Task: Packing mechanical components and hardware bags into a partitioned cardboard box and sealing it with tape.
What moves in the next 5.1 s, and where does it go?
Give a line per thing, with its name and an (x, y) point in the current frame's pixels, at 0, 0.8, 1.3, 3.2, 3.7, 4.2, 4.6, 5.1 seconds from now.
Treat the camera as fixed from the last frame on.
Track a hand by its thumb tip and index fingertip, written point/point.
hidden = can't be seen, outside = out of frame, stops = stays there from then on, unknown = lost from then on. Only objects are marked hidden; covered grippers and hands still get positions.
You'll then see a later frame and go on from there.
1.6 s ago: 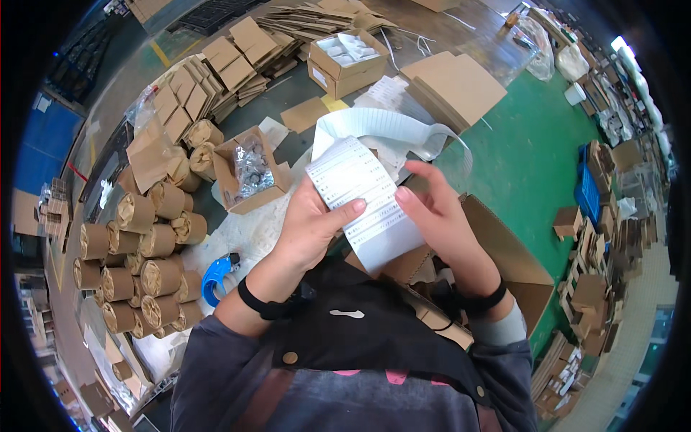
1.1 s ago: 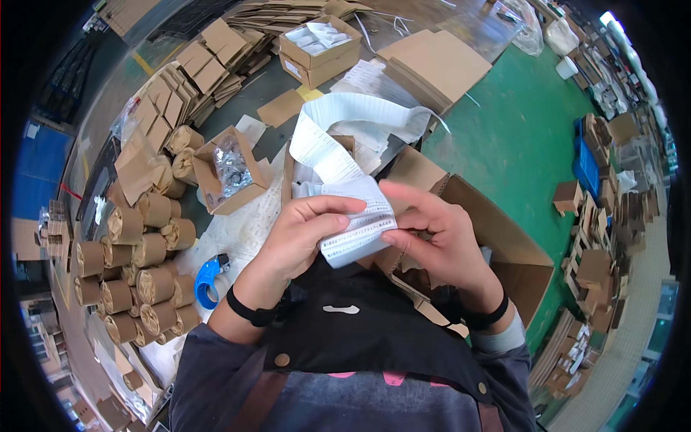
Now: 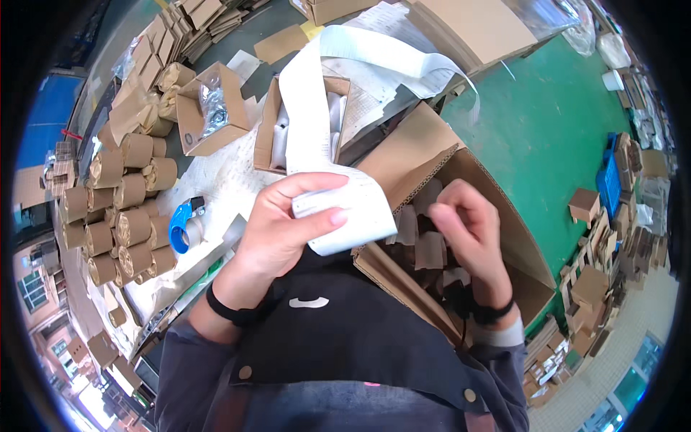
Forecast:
left hand: (339, 217)/(340, 177) (259, 166)/(297, 160) (277, 179)/(310, 172) (361, 264)/(378, 227) (277, 165)/(324, 161) (337, 207)/(332, 159) (368, 254)/(379, 203) (292, 167)/(331, 161)
right hand: (416, 230)/(425, 204) (435, 205)/(431, 200) (435, 201)/(435, 195) (406, 262)/(397, 229) (465, 240)/(463, 232) (460, 232)/(465, 216) (417, 250)/(411, 208) (487, 260)/(486, 255)

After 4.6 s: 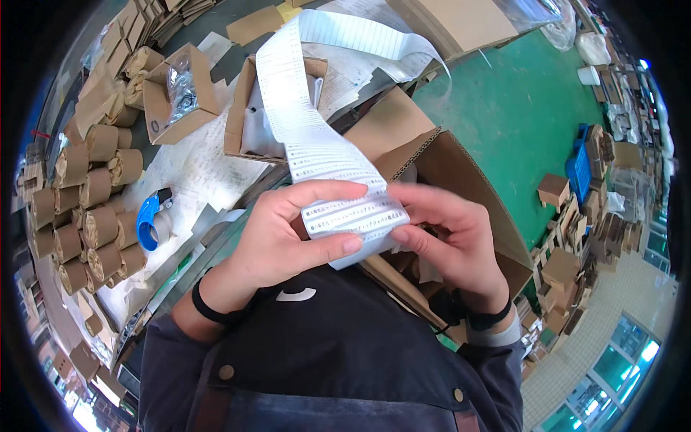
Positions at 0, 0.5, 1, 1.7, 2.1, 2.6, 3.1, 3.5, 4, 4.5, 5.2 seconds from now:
long white label strip: (283, 81) (277, 78) (280, 79) (269, 88) (273, 83) outside (309, 36) stops
bunch of clear hardware bags: (181, 92) (181, 92) (181, 92) (181, 92) (181, 92) (192, 92) (197, 92) (198, 85) (304, 127) (339, 183) (374, 238)
left hand: (352, 239)/(359, 186) (265, 151)/(306, 144) (310, 201)/(314, 157) (267, 165)/(319, 166) (234, 162)/(283, 159) outside (195, 113)/(188, 106) (170, 96)/(174, 92) (272, 117)/(286, 105) (350, 183)/(357, 171) (398, 250)/(391, 239)
right hand: (402, 232)/(394, 190) (463, 240)/(462, 235) (452, 213)/(461, 195) (445, 231)/(439, 224) (431, 262)/(433, 255) (466, 231)/(471, 219) (522, 299)/(525, 287) (501, 267)/(508, 248) (372, 156)/(408, 82) (410, 183)/(408, 178) (430, 201)/(425, 204)

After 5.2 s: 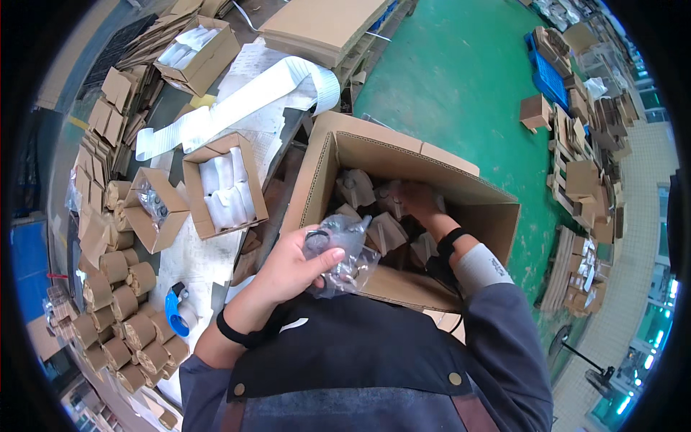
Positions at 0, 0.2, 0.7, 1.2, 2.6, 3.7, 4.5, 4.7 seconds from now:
bunch of clear hardware bags: (340, 254) (345, 239) (349, 231) (359, 264) (189, 270) (152, 204) stops
flat cardboard sheet: (318, 22) (318, 22) (318, 22) (318, 22) (318, 22) (330, 13) (423, 206) (394, 206)
left hand: (345, 256)/(343, 249) (346, 242)/(346, 227) (349, 241)/(353, 226) (359, 272)/(371, 249) (188, 256)/(189, 245) (330, 51)/(336, 41) (235, 176)/(244, 123) (248, 201)/(253, 166)
right hand: (397, 194)/(397, 199) (412, 198)/(407, 192) (436, 211)/(437, 207) (416, 227)/(412, 224) (353, 220)/(357, 212) (483, 309)/(491, 285) (501, 240)/(485, 218) (451, 226)/(431, 206)

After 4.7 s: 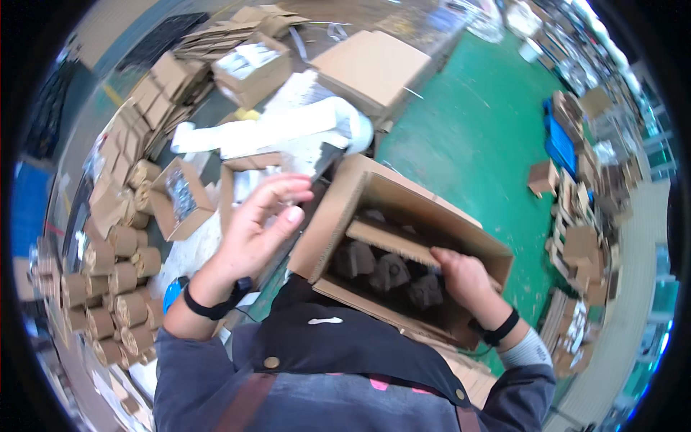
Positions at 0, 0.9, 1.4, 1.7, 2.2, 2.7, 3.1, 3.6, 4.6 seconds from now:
flat cardboard sheet: (405, 246) hidden hidden hidden hidden (415, 301) hidden hidden hidden
cardboard grid divider: hidden (82, 188) (111, 158) (103, 167) (218, 58) (424, 268) (429, 277) (417, 273) (415, 273)
left hand: (297, 213)/(305, 186) (164, 189)/(164, 180) (128, 147)/(117, 168) (109, 158)/(102, 174) (257, 180)/(295, 108) (396, 293)/(382, 281) (381, 299)/(358, 276) (386, 262)/(376, 249) (413, 243)/(392, 229)
right hand: (451, 270)/(436, 251) (381, 214)/(379, 187) (508, 272)/(511, 267) (546, 285)/(555, 275) (245, 221)/(312, 134) (470, 285)/(453, 261) (456, 302)/(478, 270) (438, 282)/(434, 269) (447, 274)/(445, 247)

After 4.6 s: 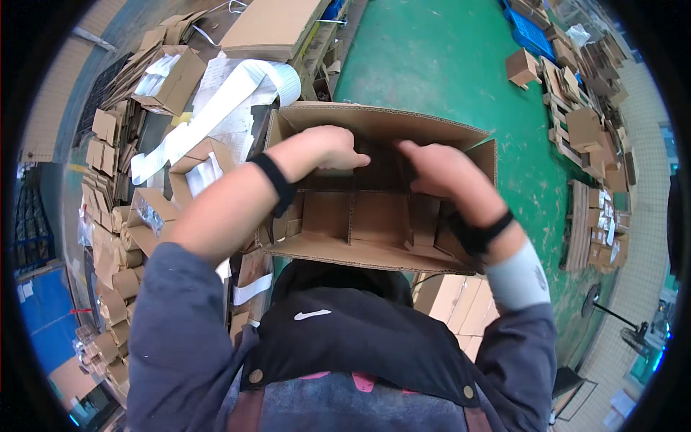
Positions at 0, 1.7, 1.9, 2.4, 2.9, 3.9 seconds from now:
cardboard grid divider: (378, 194) hidden hidden hidden hidden (349, 188)
brown paper-wrapped cylinder: (114, 313) (114, 313) (116, 319) (112, 309) (143, 238) (113, 285)
brown paper-wrapped cylinder: hidden (124, 259) (124, 259) (124, 259) (124, 259) (89, 234)
brown paper-wrapped cylinder: hidden (136, 235) (142, 224) (138, 220) (138, 210) (211, 279)
brown paper-wrapped cylinder: (119, 225) (119, 225) (119, 225) (119, 225) (119, 225) (156, 149)
left hand: (368, 162)/(344, 157) (126, 312)/(108, 315) (113, 299)/(95, 306) (114, 307)/(96, 303) (122, 239)/(139, 250) (89, 303)/(93, 281)
right hand: (421, 183)/(407, 154) (141, 242)/(118, 217) (144, 231)/(125, 206) (144, 226)/(128, 212) (142, 219)/(131, 205) (210, 289)/(295, 153)

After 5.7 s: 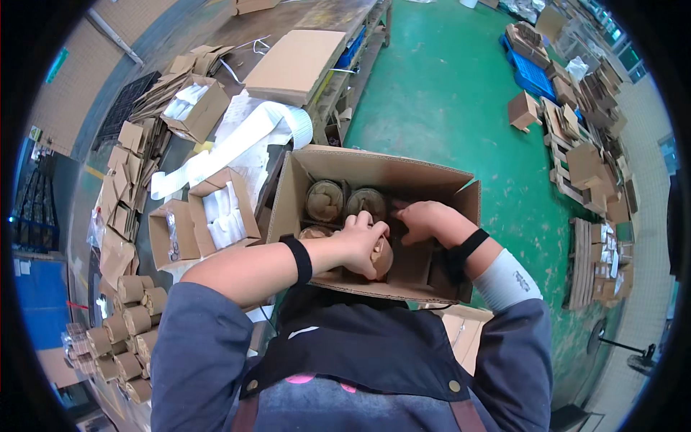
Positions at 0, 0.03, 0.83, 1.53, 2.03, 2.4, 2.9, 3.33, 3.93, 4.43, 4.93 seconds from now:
brown paper-wrapped cylinder: (375, 257) (373, 258) (351, 259) (351, 259) (351, 259) (351, 259) (351, 259) (351, 259) (351, 259) hidden hidden
brown paper-wrapped cylinder: (101, 343) (101, 343) (101, 343) (101, 343) (113, 313) (372, 210) (418, 208) (418, 208) hidden hidden hidden
brown paper-wrapped cylinder: (155, 373) (155, 373) (155, 373) (160, 377) (161, 375) (139, 361) (413, 265) (407, 256) (306, 259) hidden hidden
bunch of white-sleeved parts: (227, 229) (227, 229) (227, 229) (227, 229) (227, 229) (227, 229) (227, 229) (227, 229) (227, 229) (252, 211) (240, 215)
left hand: (377, 274)/(383, 234) (373, 275)/(381, 234) (195, 311)/(182, 306) (171, 358)/(150, 357) (175, 371)/(158, 365) (141, 366)/(123, 353) (431, 272)/(424, 235) (402, 274)/(404, 244) (219, 241)/(217, 234) (257, 235)/(239, 219) (253, 233)/(238, 215)
right hand: (408, 245)/(397, 216) (408, 245)/(397, 216) (327, 311)/(314, 263) (108, 346)/(86, 335) (101, 305)/(108, 286) (383, 231)/(391, 159) (492, 226)/(502, 183) (482, 263)/(489, 229) (229, 222)/(235, 220) (271, 222)/(263, 207) (245, 219)/(234, 202)

